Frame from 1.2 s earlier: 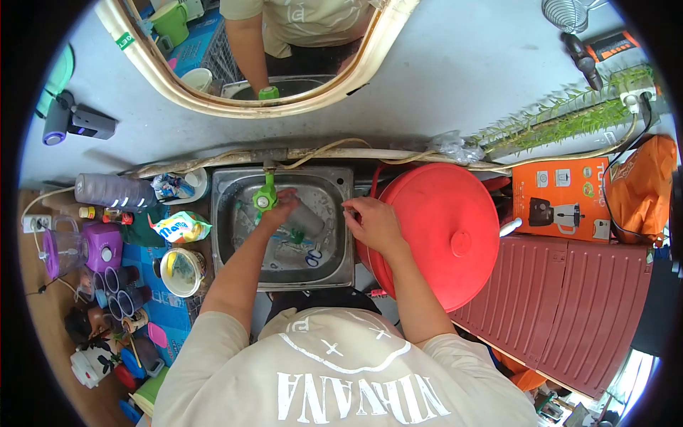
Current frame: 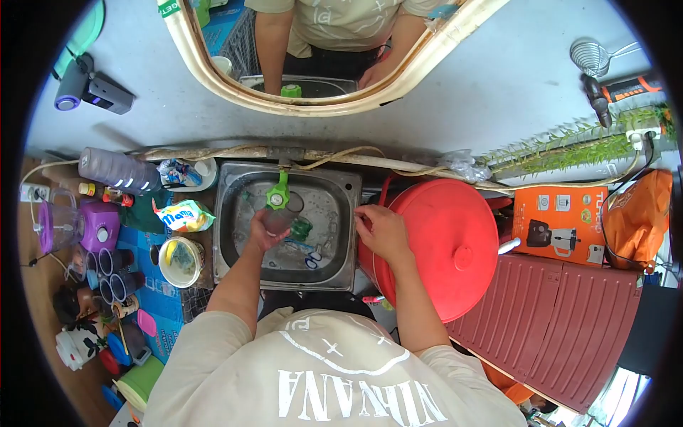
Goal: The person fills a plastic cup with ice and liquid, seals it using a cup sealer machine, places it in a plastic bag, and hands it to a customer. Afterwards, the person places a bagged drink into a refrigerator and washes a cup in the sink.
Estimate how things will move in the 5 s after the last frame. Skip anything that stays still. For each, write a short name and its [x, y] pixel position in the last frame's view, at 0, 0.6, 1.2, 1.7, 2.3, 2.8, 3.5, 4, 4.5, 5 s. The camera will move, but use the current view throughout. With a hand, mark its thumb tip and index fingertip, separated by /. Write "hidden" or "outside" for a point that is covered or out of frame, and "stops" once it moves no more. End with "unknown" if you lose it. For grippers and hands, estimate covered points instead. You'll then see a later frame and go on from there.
translucent plastic cup: [276, 222] [311, 226] [300, 209] [303, 226] [309, 218] [279, 217] [305, 219] [296, 234] [286, 245] [298, 243]
left hand: [265, 206]/[280, 205] [311, 210]/[308, 201] [293, 209]/[285, 193] [295, 209]/[291, 196] [305, 200]/[304, 191] [265, 209]/[278, 208] [302, 212]/[291, 190] [288, 211]/[287, 206] [255, 217]/[267, 221] [290, 207]/[286, 206]
right hand: [360, 216]/[360, 209] [359, 219]/[360, 211] [358, 219]/[359, 211] [357, 219]/[358, 212] [360, 220]/[359, 212] [358, 220]/[359, 213] [358, 221]/[359, 214] [332, 219]/[335, 213] [273, 196]/[266, 204] [289, 228]/[283, 239]

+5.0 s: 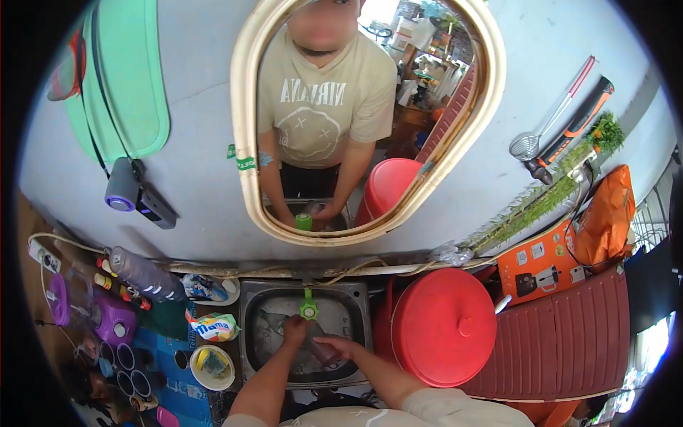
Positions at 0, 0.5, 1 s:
translucent plastic cup: [322, 346] [318, 335] [319, 318]
left hand: [310, 316]/[305, 316] [296, 311]/[303, 315] [315, 294]/[303, 319]
right hand: [314, 334]/[308, 344] [309, 327]/[312, 322] [308, 330]/[317, 303]

